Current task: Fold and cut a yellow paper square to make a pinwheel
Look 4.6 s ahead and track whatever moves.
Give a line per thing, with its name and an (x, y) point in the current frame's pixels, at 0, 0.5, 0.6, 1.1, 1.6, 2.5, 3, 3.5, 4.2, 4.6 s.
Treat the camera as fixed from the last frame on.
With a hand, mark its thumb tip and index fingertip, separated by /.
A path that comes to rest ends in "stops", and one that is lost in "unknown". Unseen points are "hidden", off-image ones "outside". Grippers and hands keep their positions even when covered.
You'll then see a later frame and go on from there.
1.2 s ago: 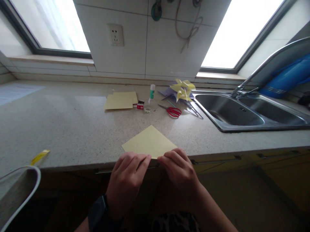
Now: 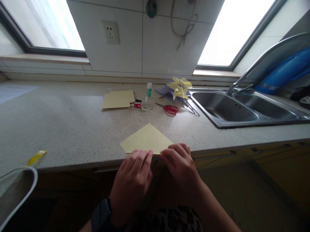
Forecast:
left hand: (148, 165)/(153, 152) (149, 165)/(154, 152) (148, 165)/(153, 152) (145, 160)/(150, 156) (148, 161)/(153, 155) (145, 159)/(151, 154) (142, 160)/(149, 153) (144, 161)/(149, 149) (139, 144)/(145, 132) (140, 144)/(145, 132)
right hand: (163, 155)/(162, 155) (163, 153)/(163, 157) (163, 153)/(164, 157) (164, 154)/(165, 157) (158, 158)/(156, 159) (158, 159)/(155, 157) (155, 159)/(154, 158) (153, 160)/(148, 147) (147, 166)/(147, 146) (148, 164)/(146, 151)

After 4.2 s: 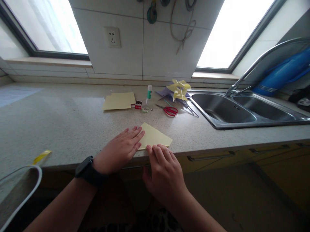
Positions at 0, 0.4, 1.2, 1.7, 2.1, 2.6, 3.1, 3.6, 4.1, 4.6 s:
left hand: (140, 144)/(145, 133) (141, 144)/(145, 133) (142, 142)/(146, 133) (141, 141)/(146, 133) (145, 160)/(149, 147) (145, 160)/(149, 144) (145, 158)/(148, 145) (145, 158)/(148, 143) (145, 158)/(148, 141) (145, 158)/(147, 148)
right hand: (147, 165)/(147, 146) (149, 163)/(146, 151) (148, 160)/(146, 146) (144, 164)/(145, 143) (145, 164)/(145, 144) (147, 165)/(145, 143) (151, 157)/(148, 145) stops

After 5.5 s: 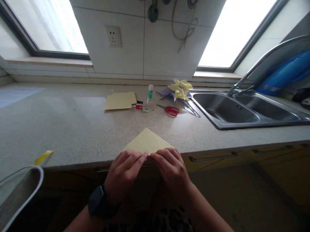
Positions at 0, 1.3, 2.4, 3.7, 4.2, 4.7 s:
left hand: (143, 162)/(149, 153) (141, 163)/(148, 154) (140, 164)/(146, 157) (138, 163)/(144, 156) stops
right hand: (155, 160)/(151, 155) (155, 157)/(152, 154) (160, 159)/(155, 158) (158, 158)/(156, 159) (160, 157)/(155, 155) (159, 156)/(155, 150)

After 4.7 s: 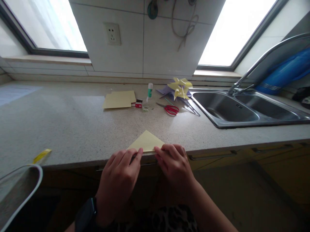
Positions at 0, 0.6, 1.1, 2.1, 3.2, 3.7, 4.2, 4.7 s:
right hand: (158, 156)/(155, 149) (161, 156)/(156, 155) (159, 154)/(155, 151) (161, 155)/(156, 154) (155, 157)/(151, 152) (152, 157)/(149, 155) (153, 156)/(150, 147) (152, 158)/(150, 143)

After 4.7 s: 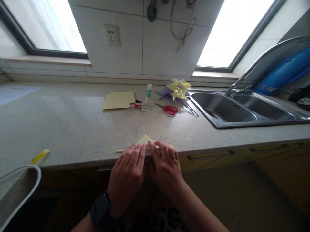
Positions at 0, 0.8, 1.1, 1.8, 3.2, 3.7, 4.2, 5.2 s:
yellow paper sheet: (146, 142) (146, 141) (146, 140) (146, 139) (146, 137) (146, 134) stops
left hand: (141, 161)/(145, 147) (140, 161)/(145, 147) (140, 160)/(145, 146) (141, 158)/(145, 142) (143, 158)/(144, 134) (146, 157)/(144, 129) (143, 144)/(144, 127) (144, 143)/(144, 126)
right hand: (151, 158)/(149, 143) (149, 162)/(146, 148) (148, 160)/(146, 145) (151, 161)/(146, 140) (148, 160)/(147, 131) (144, 160)/(147, 126) (144, 152)/(145, 127) (152, 134)/(146, 132)

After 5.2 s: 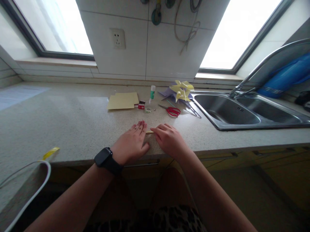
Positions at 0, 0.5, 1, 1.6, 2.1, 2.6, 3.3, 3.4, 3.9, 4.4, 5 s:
yellow paper sheet: (149, 133) (148, 132) (148, 130) (153, 115) (149, 114) (142, 100) (143, 101) (142, 100) (141, 97) (142, 100) (142, 100)
left hand: (148, 143)/(148, 126) (148, 141)/(148, 125) (147, 132)/(149, 125) (154, 115)/(154, 123) (155, 111)/(153, 118) (143, 100)/(144, 104) (143, 101)/(146, 103) (143, 100)/(146, 102) (143, 98)/(145, 100) stops
right hand: (155, 134)/(150, 132) (151, 133)/(150, 133) (152, 128)/(152, 130) (156, 113)/(157, 115) (155, 107)/(155, 109) (161, 99)/(158, 99) (153, 104)/(153, 108) (153, 102)/(153, 107) (152, 101)/(151, 103) (154, 100)/(153, 98) (155, 102)/(154, 99)

